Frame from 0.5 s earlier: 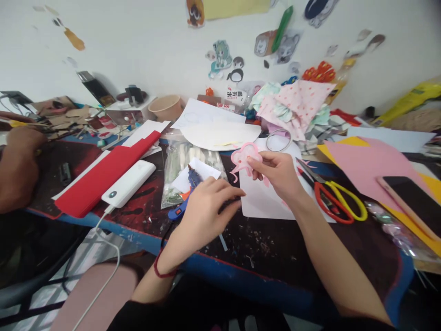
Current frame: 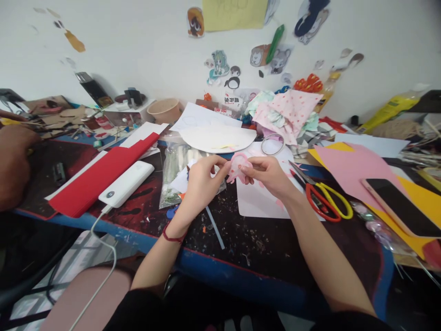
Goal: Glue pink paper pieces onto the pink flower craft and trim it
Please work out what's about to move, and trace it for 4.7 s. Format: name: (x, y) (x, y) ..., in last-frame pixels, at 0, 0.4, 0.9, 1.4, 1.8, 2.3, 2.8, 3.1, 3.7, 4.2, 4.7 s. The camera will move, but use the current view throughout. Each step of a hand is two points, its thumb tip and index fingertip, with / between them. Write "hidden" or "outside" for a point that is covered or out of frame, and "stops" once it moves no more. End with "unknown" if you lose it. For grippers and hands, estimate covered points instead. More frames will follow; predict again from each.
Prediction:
pink flower craft: (239, 167) (235, 170) (236, 170) (241, 165) (256, 151) (256, 150) (246, 158) (246, 159) (244, 159) (245, 168) (242, 170)
left hand: (229, 165)/(229, 168) (226, 164)/(227, 169) (225, 163)/(227, 169) (238, 183)/(236, 187) (240, 197)/(236, 205) (247, 231)/(244, 229) (235, 173)/(234, 179) (236, 177)/(236, 180) (269, 253)/(252, 260) (236, 162)/(239, 151) (233, 162)/(241, 157)
right hand: (241, 168)/(241, 177) (239, 170)/(242, 182) (238, 172)/(242, 183) (242, 168)/(247, 180) (256, 152)/(257, 163) (257, 150)/(256, 161) (248, 162)/(249, 173) (247, 163)/(250, 175) (246, 162)/(250, 175) (241, 172)/(245, 180) (242, 172)/(245, 183)

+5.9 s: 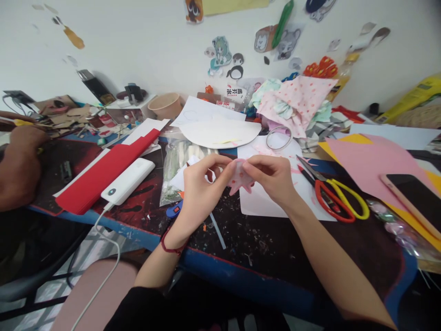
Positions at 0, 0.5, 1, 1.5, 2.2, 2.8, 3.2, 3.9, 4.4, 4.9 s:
pink flower craft: (240, 176) (240, 177) (242, 179) (240, 182) (240, 183) (241, 184) (236, 181) (234, 183) (233, 180) (231, 183)
left hand: (235, 163)/(236, 166) (240, 164)/(238, 167) (241, 166)/(241, 168) (239, 167)/(239, 171) (235, 172)/(234, 177) (239, 171)/(237, 176) (233, 166)/(231, 172) stops
right hand: (242, 166)/(239, 171) (242, 168)/(239, 176) (242, 168)/(240, 173) (241, 170)/(240, 176) (241, 169)/(239, 171) (242, 170)/(240, 172) (240, 170)/(237, 173) (237, 179)/(236, 177) (238, 176)/(237, 177) (237, 178)/(236, 180)

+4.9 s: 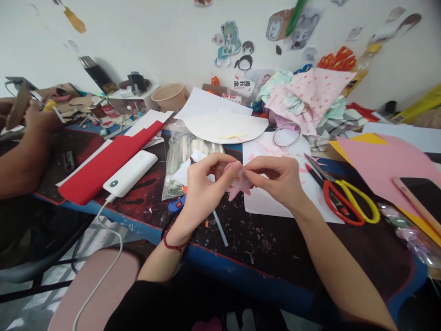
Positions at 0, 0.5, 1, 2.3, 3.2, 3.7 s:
pink flower craft: (238, 180) (238, 182) (236, 182) (242, 160) (236, 162) (214, 176)
blue hot glue gun: (178, 203) (178, 203) (178, 203) (178, 203) (198, 184) (196, 183)
left hand: (241, 164)/(240, 169) (246, 169)/(241, 171) (235, 160)/(235, 169) (237, 178)/(256, 174) (195, 203)/(186, 186) (191, 198)/(187, 184)
right hand: (243, 174)/(242, 177) (244, 174)/(243, 178) (244, 175)/(244, 178) (250, 166)/(249, 166) (244, 158)/(243, 161) (219, 170)/(224, 177)

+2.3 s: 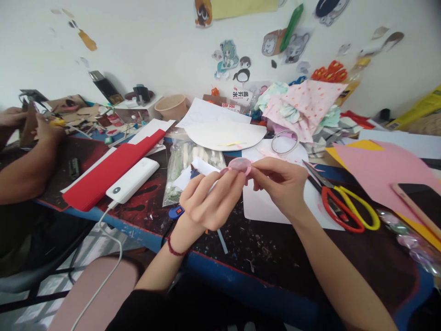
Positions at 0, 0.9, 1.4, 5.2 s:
pink flower craft: (240, 167) (234, 169) (214, 183) (222, 182)
blue hot glue gun: (180, 210) (198, 191) (195, 190) hidden
left hand: (235, 185)/(253, 180) (195, 209)/(187, 192) (191, 204)/(188, 190) unknown
right hand: (247, 173)/(246, 173) (242, 165)/(241, 168) (218, 176)/(223, 183) (231, 180)/(231, 188)

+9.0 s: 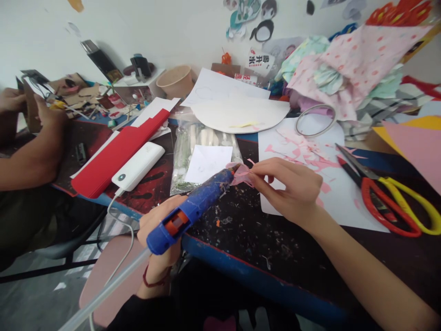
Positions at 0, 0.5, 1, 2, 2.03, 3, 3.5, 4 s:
pink flower craft: (240, 174) (239, 174) (250, 161) (252, 159) (251, 160) (246, 181) stops
blue hot glue gun: hidden hidden (188, 187) (211, 162) (211, 162) (211, 154) stops
right hand: (252, 171)/(252, 183) (251, 173)/(251, 182) (266, 158)/(265, 166) (265, 155)/(265, 161) (265, 155)/(264, 161) (254, 176)/(255, 183) stops

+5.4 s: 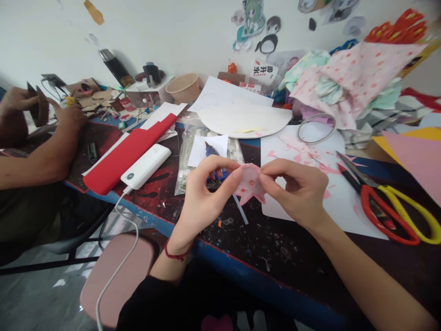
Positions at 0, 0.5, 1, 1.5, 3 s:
right hand: (260, 177)/(262, 185) (258, 179)/(259, 189) (257, 181)/(260, 190) (258, 182)/(260, 191) (255, 184)/(260, 194)

